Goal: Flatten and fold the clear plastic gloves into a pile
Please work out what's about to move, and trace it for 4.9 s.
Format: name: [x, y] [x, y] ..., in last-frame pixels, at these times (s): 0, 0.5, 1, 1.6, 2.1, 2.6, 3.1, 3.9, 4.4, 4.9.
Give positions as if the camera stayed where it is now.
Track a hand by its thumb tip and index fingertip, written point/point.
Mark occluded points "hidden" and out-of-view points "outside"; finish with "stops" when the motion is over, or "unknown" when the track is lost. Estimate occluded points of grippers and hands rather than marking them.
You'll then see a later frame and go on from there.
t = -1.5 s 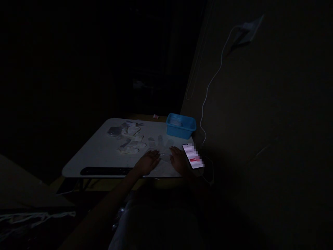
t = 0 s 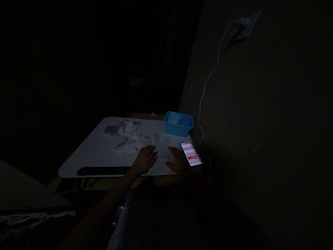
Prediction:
left hand: [156, 157]/[157, 153] [156, 158]/[158, 155] [156, 162]/[161, 157] [158, 163]/[161, 155] [158, 163]/[160, 153] [158, 161]/[159, 151] [156, 149]/[159, 148] [158, 147]/[158, 153] [158, 150]/[159, 148] [158, 148]/[161, 146]
right hand: [166, 163]/[168, 148] [167, 162]/[167, 148] [167, 162]/[167, 148] [167, 162]/[167, 148] [167, 162]/[167, 148] [168, 162]/[168, 148] [166, 162]/[168, 147] [166, 162]/[164, 152] [163, 167]/[160, 158] [162, 167]/[160, 158]

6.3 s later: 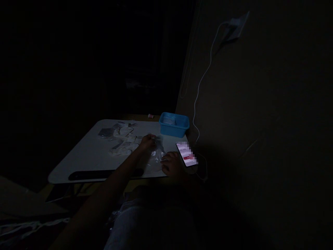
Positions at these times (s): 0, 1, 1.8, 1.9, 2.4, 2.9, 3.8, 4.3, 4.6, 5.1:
left hand: [156, 141]/[156, 137] [163, 140]/[163, 136] [160, 142]/[160, 137] [158, 141]/[158, 136] [156, 141]/[156, 138] [152, 147]/[153, 143] [158, 150]/[160, 150] [157, 155]/[159, 149] stops
right hand: [162, 167]/[160, 166] [160, 163]/[160, 156] [167, 159]/[166, 157] [169, 159]/[166, 156] [171, 162]/[169, 160] [169, 165]/[166, 163] [170, 166]/[167, 166] [162, 150]/[163, 144] [161, 157]/[163, 145] [165, 168]/[166, 154]

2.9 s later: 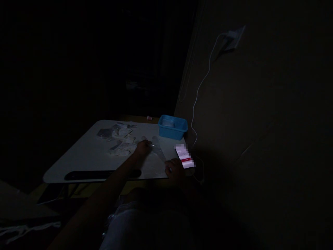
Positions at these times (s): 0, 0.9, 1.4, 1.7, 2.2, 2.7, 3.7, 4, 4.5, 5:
left hand: [151, 148]/[152, 145] [157, 152]/[158, 151] [156, 156]/[158, 151] [156, 155]/[158, 151] [156, 157]/[158, 151] [157, 158]/[158, 152] [161, 159]/[160, 152] [161, 163]/[160, 152] stops
right hand: [167, 167]/[164, 165] [169, 168]/[165, 168] [161, 152]/[162, 146] [159, 158]/[161, 147] [163, 170]/[164, 156] [162, 160]/[159, 152] [163, 172]/[164, 159] [164, 173]/[164, 160] [167, 175]/[163, 172] [168, 178]/[163, 175]

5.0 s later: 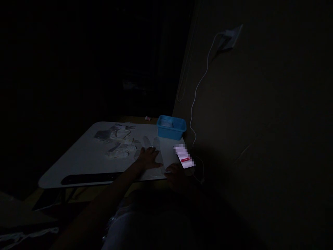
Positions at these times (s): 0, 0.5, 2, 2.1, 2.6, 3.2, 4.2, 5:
right hand: [168, 179]/[163, 176] [168, 180]/[164, 177] [169, 173]/[162, 168] [169, 173]/[162, 170] [168, 174]/[163, 173] stops

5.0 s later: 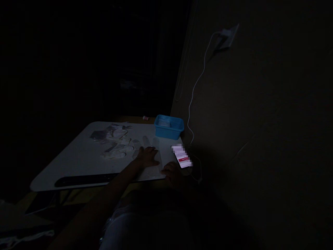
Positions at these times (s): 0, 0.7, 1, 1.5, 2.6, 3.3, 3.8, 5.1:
clear plastic glove: [156, 154] [155, 154] [155, 154] [149, 156] [146, 156] stops
left hand: [159, 163]/[158, 151] [158, 163]/[158, 151] [158, 161]/[157, 151] [143, 162]/[147, 157] [142, 166]/[143, 158] [141, 161]/[142, 155] [135, 158]/[136, 153] [137, 159]/[139, 154]

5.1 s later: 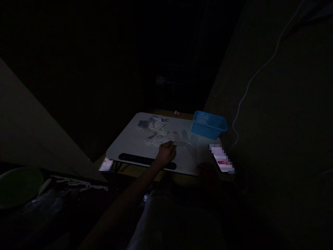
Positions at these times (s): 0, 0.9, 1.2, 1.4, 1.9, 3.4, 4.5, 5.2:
right hand: [201, 173]/[195, 168] [201, 172]/[195, 168] [201, 173]/[196, 168] [202, 172]/[196, 168] [201, 161]/[196, 156] [185, 140]/[184, 135] [181, 146]/[174, 144] [181, 144]/[175, 142]

